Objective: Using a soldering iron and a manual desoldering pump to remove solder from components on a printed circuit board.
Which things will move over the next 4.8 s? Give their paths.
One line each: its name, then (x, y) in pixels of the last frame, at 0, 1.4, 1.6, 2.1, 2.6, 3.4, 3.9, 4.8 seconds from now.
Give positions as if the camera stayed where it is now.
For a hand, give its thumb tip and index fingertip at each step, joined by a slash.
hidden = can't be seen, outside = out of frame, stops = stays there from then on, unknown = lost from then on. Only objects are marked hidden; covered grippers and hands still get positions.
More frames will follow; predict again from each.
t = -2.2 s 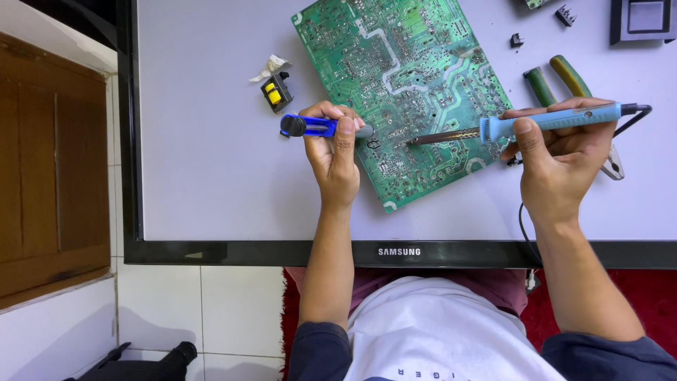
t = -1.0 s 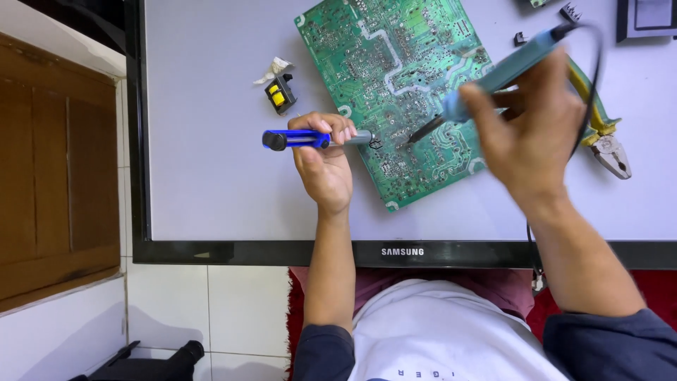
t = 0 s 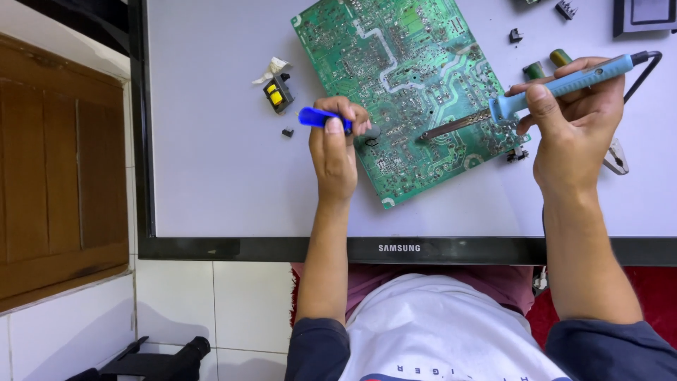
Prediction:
light blue soldering iron: (523, 102) (526, 108) (505, 113) (485, 119) (472, 79) (458, 61) (437, 54) (452, 58)
blue and grey desoldering pump: (338, 124) (317, 122) (319, 137) (326, 130) (303, 134) stops
left hand: (334, 120)/(351, 120) (336, 115)/(336, 110) (293, 155)/(339, 144) (327, 128)/(344, 124) (293, 131)/(315, 132) stops
right hand: (532, 83)/(566, 76) (541, 93)/(575, 89) (521, 97)/(554, 93) (493, 107)/(529, 99) (474, 56)/(502, 40) (461, 31)/(473, 20) (432, 30)/(441, 16) (453, 32)/(469, 19)

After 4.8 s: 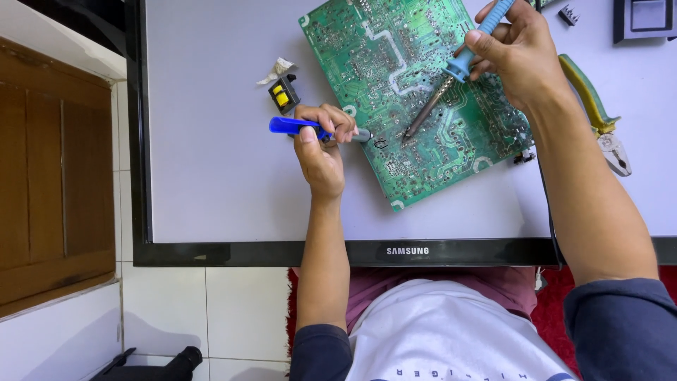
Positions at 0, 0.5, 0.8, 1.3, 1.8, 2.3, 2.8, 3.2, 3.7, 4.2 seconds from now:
light blue soldering iron: (464, 59) (448, 57) (440, 52) (436, 52) (435, 47) (430, 53) (426, 54) (421, 59) (476, 104) (508, 100)
blue and grey desoldering pump: (318, 130) (327, 134) (329, 133) (330, 134) (332, 135) (335, 134) (335, 135) (331, 135) (329, 139) (325, 140)
left hand: (309, 127)/(329, 130) (324, 132)/(343, 133) (326, 130)/(344, 133) (327, 131)/(348, 133) (329, 132)/(349, 133) (332, 131)/(351, 132) (334, 133)/(351, 133) (330, 133)/(347, 133) (325, 136)/(342, 136) (319, 138)/(337, 137)
right hand: (466, 34)/(482, 21) (443, 34)/(456, 18) (434, 30)/(443, 16) (428, 27)/(443, 28) (426, 23)/(441, 35) (419, 29)/(429, 13) (420, 36)/(425, 29) (417, 46)/(417, 32) (459, 104)/(484, 86) (515, 88)/(533, 74)

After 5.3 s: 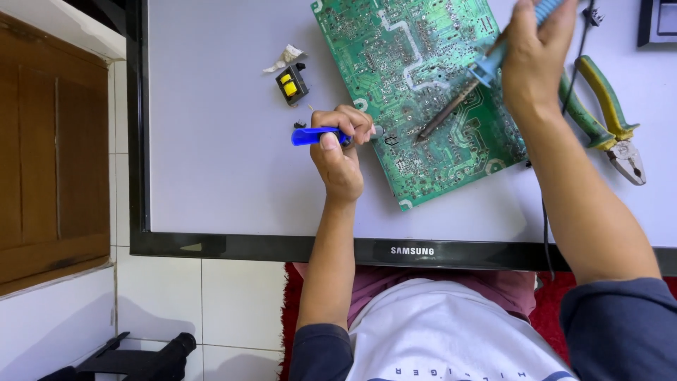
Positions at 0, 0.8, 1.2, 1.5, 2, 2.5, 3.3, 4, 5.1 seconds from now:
light blue soldering iron: (493, 62) (505, 73) (494, 65) (508, 84) (566, 102) (569, 102) (526, 108) (526, 107) (560, 128)
blue and grey desoldering pump: (334, 135) (337, 136) (337, 135) (333, 133) (380, 133) (398, 130) (355, 140) (355, 125) (392, 129)
left hand: (329, 132)/(348, 133) (331, 134)/(348, 134) (331, 134)/(347, 135) (320, 130)/(339, 133) (376, 127)/(391, 134) (428, 133)/(416, 125) (330, 152)/(368, 152) (355, 121)/(364, 129) (419, 138)/(404, 129)
right hand: (522, 1)/outside (539, 22)/(540, 32) (517, 18)/(520, 27) (528, 42)/(526, 56) (611, 64)/(613, 72) (612, 62)/(616, 72) (549, 87)/(567, 82) (535, 100)/(550, 91) (578, 113)/(587, 108)

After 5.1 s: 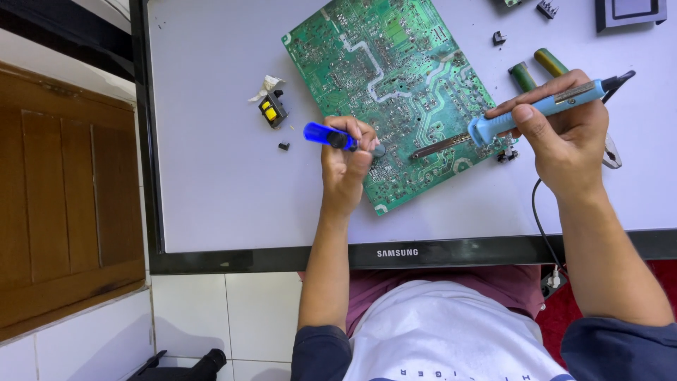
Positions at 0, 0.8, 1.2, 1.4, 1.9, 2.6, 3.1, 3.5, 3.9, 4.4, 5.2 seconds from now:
light blue soldering iron: (506, 122) (474, 113) (465, 119) (457, 124) (389, 82) (468, 126) (499, 139) (497, 132) (484, 126) (465, 131) (402, 109)
blue and grey desoldering pump: (344, 141) (316, 152) (322, 147) (318, 149) (298, 146) (321, 143) (330, 139) (353, 129) (298, 149) (299, 145) (298, 139)
left hand: (366, 146)/(357, 139) (278, 170)/(333, 159) (321, 142)/(340, 149) (319, 145)/(337, 150) (278, 142)/(301, 146) (310, 140)/(329, 142) (326, 136)/(344, 140) (372, 130)/(375, 129) (283, 164)/(316, 148) (289, 144)/(314, 152) (293, 137)/(309, 140)
right hand: (517, 106)/(529, 100) (490, 101)/(501, 94) (478, 112)/(493, 102) (465, 118)/(480, 106) (374, 78)/(403, 56) (472, 129)/(490, 113) (509, 134)/(527, 123) (510, 122)/(523, 115) (503, 112)/(515, 111) (476, 117)/(494, 114) (387, 127)/(390, 105)

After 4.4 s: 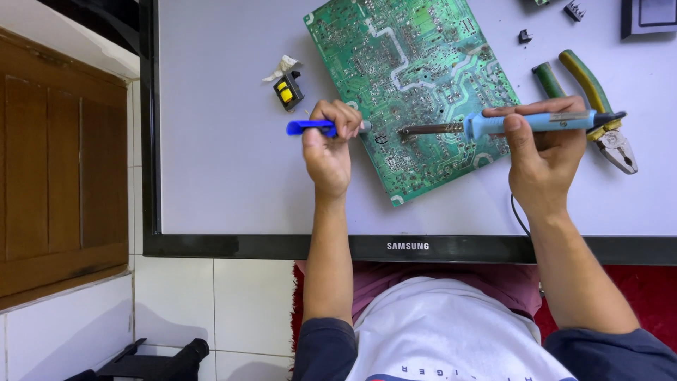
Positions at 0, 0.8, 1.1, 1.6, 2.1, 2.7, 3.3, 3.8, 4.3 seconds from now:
light blue soldering iron: (496, 126) (438, 98) (447, 96) (520, 116) (534, 116) (509, 101) (502, 101) (438, 84) (486, 111)
blue and grey desoldering pump: (326, 128) (324, 122) (319, 129) (352, 126) (372, 119) (340, 134) (342, 121) (337, 123) (347, 127)
left hand: (318, 126)/(340, 137) (320, 120)/(334, 125) (304, 127)/(323, 133) (344, 121)/(361, 128) (386, 119)/(389, 118) (298, 153)/(352, 147) (339, 115)/(354, 126) (331, 117)/(347, 127) (339, 122)/(356, 129)
right hand: (510, 112)/(528, 111) (419, 115)/(425, 93) (427, 99)/(443, 92) (538, 106)/(538, 95) (548, 106)/(555, 97) (524, 83)/(530, 83) (509, 75)/(526, 83) (412, 84)/(442, 97) (466, 111)/(477, 99)

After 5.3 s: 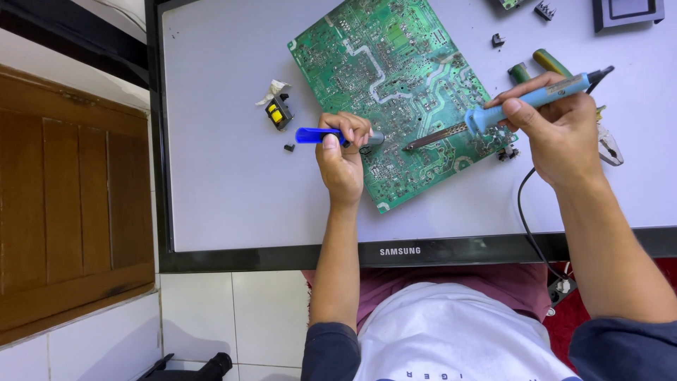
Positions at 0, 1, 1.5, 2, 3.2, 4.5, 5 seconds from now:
light blue soldering iron: (498, 113) (481, 154) (458, 158) (391, 104) (459, 59) (419, 44) (407, 49)
blue and grey desoldering pump: (337, 138) (320, 131) (307, 138) stops
left hand: (332, 134)/(349, 139) (327, 130)/(344, 130) (304, 137)/(332, 135) (270, 154)/(323, 153) (294, 134)/(314, 135) stops
right hand: (506, 100)/(506, 99) (478, 147)/(483, 146) (458, 137)/(479, 165) (376, 92)/(393, 116) (464, 8)/(467, 35) (412, 2)/(420, 27) (391, 9)/(405, 34)

